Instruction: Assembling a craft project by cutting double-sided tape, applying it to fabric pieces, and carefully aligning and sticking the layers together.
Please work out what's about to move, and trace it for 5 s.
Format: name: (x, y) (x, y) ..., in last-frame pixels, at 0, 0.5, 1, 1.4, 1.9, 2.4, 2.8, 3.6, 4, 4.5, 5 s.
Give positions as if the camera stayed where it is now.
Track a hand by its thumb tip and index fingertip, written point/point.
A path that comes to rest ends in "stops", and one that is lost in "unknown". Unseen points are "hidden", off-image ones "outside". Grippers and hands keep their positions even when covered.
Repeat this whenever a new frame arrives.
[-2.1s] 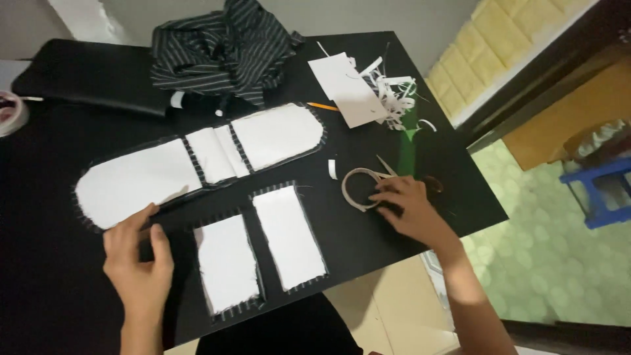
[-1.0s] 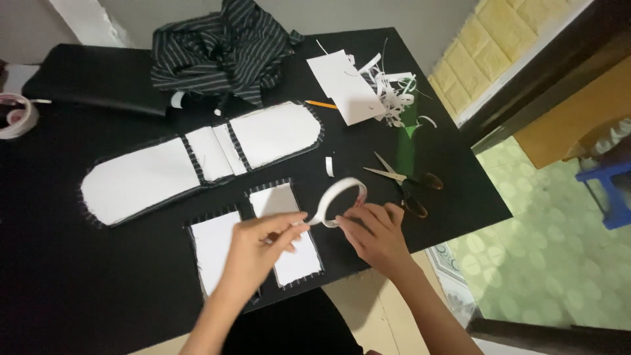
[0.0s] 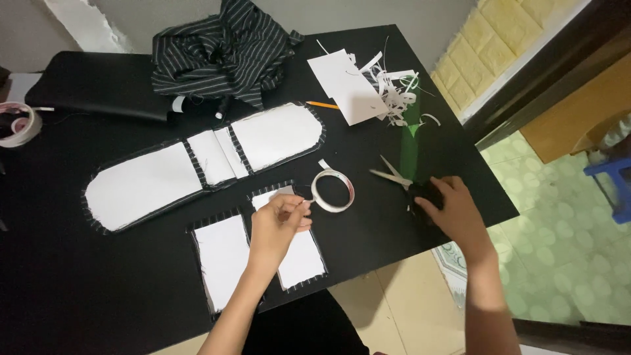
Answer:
narrow double-sided tape roll: (333, 190) (324, 185) (316, 183) (324, 187) (324, 182) (330, 154) stops
black and orange scissors: (412, 186) (413, 206) (381, 200) (369, 193) (373, 190) (384, 165) (386, 151) stops
longer rectangular white-backed fabric panel: (289, 237) (289, 237) (289, 237) (289, 237) (289, 237) (289, 237) (289, 237) (302, 204) (287, 222) (287, 232) (291, 232)
short white tape strip: hidden hidden hidden hidden hidden (322, 180) (304, 252) (305, 170) (265, 171) (271, 182) (274, 184)
left hand: (308, 208)/(304, 205) (315, 170)/(313, 165) (322, 161)/(317, 167) (327, 164)/(325, 168) (325, 154)/(328, 157) (301, 182)/(281, 190) (298, 256)/(262, 259) (265, 181)/(263, 181) (265, 179)/(262, 171) (269, 187)/(268, 175) (271, 186)/(272, 175)
right hand: (417, 196)/(431, 180) (416, 227)/(432, 208) (390, 227)/(408, 218) (381, 212)/(393, 202) (385, 208)/(394, 197) (377, 184)/(399, 176) (359, 199)/(356, 195) (310, 180)/(309, 172) (276, 173)/(271, 171) (289, 183)/(299, 144) (291, 185)/(301, 147)

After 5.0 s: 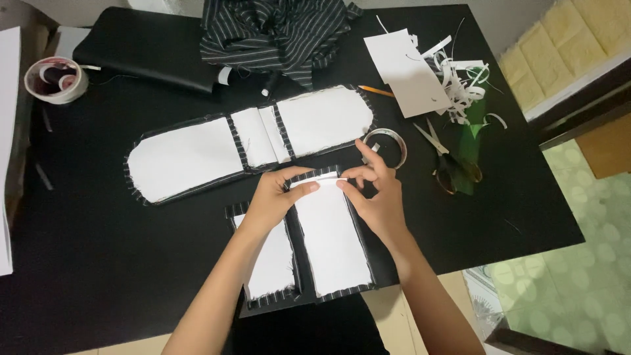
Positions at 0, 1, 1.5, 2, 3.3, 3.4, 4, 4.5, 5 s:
black and orange scissors: (445, 155) (445, 155) (445, 155) (445, 158) (342, 199) (339, 199) (333, 201) (346, 201) (446, 173)
longer rectangular white-backed fabric panel: (332, 235) (331, 198) (329, 205) stops
short white tape strip: (321, 181) (370, 148) (340, 189) (310, 149) (310, 157) (310, 158) (305, 159) (299, 167) (306, 157)
left hand: (318, 184)/(320, 171) (302, 179)/(301, 151) (323, 192)/(323, 190) (281, 160)/(293, 162) (286, 165)/(294, 168) (290, 169)/(296, 170) (284, 166)/(288, 169) (281, 166)/(288, 170) (269, 165)/(294, 167)
right hand: (340, 186)/(357, 144) (370, 166)/(373, 148) (363, 193)/(364, 158) (449, 178)/(474, 173) (333, 219)/(351, 238) (330, 218)/(345, 235) (321, 218)/(341, 237) (330, 220)/(338, 235) (439, 194)/(471, 185)

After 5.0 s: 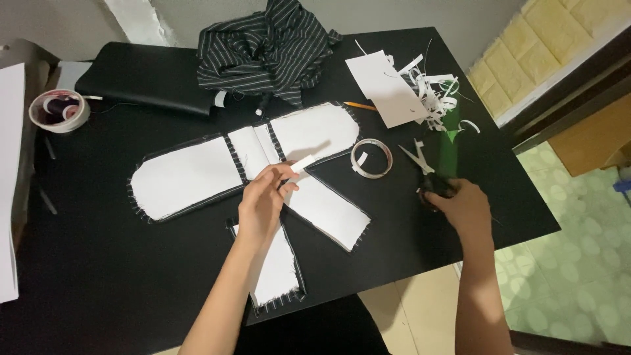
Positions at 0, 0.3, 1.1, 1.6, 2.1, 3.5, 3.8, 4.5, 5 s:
black and orange scissors: (429, 173) (415, 156) (409, 153) stops
longer rectangular white-backed fabric panel: (326, 208) (326, 208) (327, 208) (324, 205) (321, 232) (308, 215) (315, 227) stops
short white tape strip: (303, 164) (315, 173) (338, 164) (323, 166) (310, 176) hidden hidden hidden hidden
left hand: (269, 172)/(292, 174) (285, 177)/(306, 179) (296, 189)/(287, 169) (282, 179)/(281, 167) (302, 184)/(301, 170) (284, 179)/(278, 171) (296, 177)/(290, 169) (302, 180)/(298, 173) (302, 178)/(299, 175)
right hand: (425, 192)/(453, 182) (416, 173)/(427, 170) (348, 171)/(345, 164) (337, 176)/(337, 168) (323, 181)/(324, 176) (353, 161)/(345, 153) (315, 167)/(312, 161) (309, 176)/(309, 172) (313, 176)/(313, 171)

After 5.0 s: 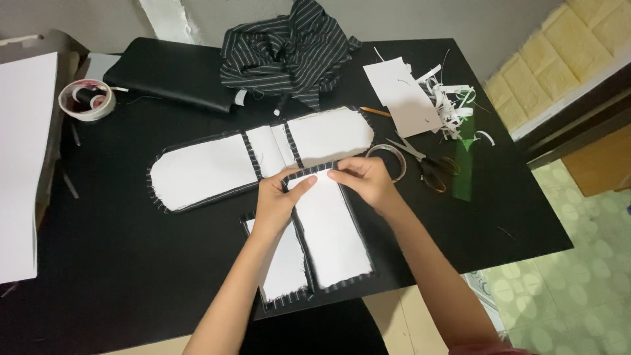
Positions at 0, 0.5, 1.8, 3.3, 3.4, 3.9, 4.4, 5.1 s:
longer rectangular white-backed fabric panel: (329, 228) (329, 229) (370, 188) (360, 196) (361, 196) (362, 198) (358, 203) (333, 228)
left hand: (319, 178)/(316, 175) (310, 180)/(310, 187) (317, 189)/(308, 160) (324, 190)/(311, 171) (325, 188)/(312, 170) (324, 188)/(313, 171) (321, 184)/(316, 173) (312, 181)/(310, 177)
right hand: (330, 177)/(330, 172) (322, 180)/(325, 181) (327, 185)/(326, 186) (332, 188)/(333, 193) (334, 188)/(336, 192) (332, 188)/(331, 193) (334, 184)/(330, 184) (339, 187)/(342, 188)

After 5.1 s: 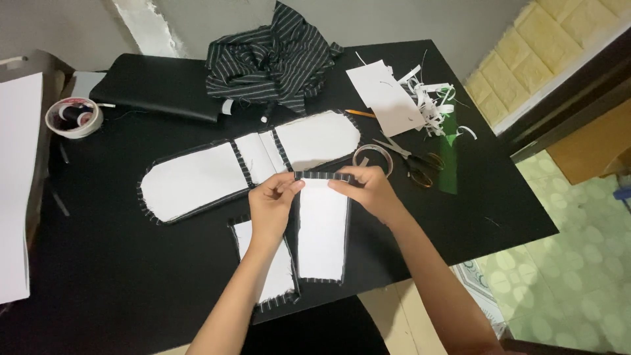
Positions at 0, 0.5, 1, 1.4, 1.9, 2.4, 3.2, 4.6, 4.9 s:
longer rectangular white-backed fabric panel: (323, 227) (322, 207) (328, 206) (329, 198) (324, 209) (325, 208) (325, 211) (344, 193) (349, 206)
left hand: (300, 183)/(298, 179) (345, 195)/(358, 197) (395, 193)/(402, 197) (383, 191)/(392, 197) (335, 170)/(330, 173) (331, 171)/(330, 175) (333, 175)/(329, 182) (288, 154)/(299, 161) (307, 169)/(320, 183)
right hand: (326, 186)/(329, 188) (330, 169)/(331, 167) (339, 166)/(339, 166) (348, 173)/(339, 170) (342, 171)/(339, 171) (339, 172)/(334, 171) (339, 172)/(333, 174) (368, 169)/(368, 165) (353, 161)/(354, 154)

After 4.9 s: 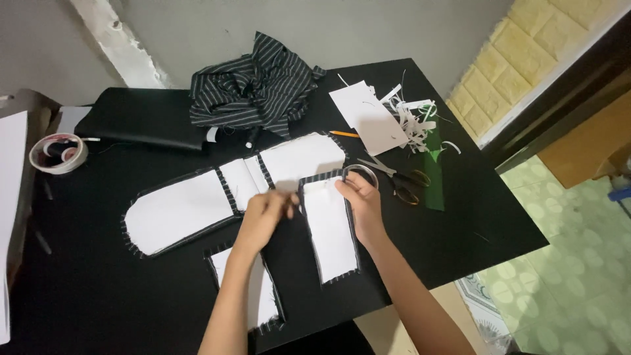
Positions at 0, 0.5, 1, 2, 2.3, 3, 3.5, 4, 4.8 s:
longer rectangular white-backed fabric panel: (330, 228) (317, 239) (318, 241) (335, 228) (334, 232) (332, 229) (339, 223) (325, 221) (336, 253)
left hand: (284, 194)/(299, 207) (304, 201)/(304, 200) (299, 201)/(302, 201) (311, 202)/(315, 202) (312, 201)/(314, 202) (309, 198)/(311, 201) (317, 205)/(318, 207) (299, 195)/(302, 192) (319, 212)/(320, 201)
right hand: (332, 183)/(333, 175) (326, 189)/(325, 190) (323, 193)/(321, 196) (317, 204)/(317, 204) (320, 204)/(317, 205) (317, 202)/(314, 207) (320, 206)/(325, 212) (385, 175)/(384, 172) (330, 209)/(330, 196)

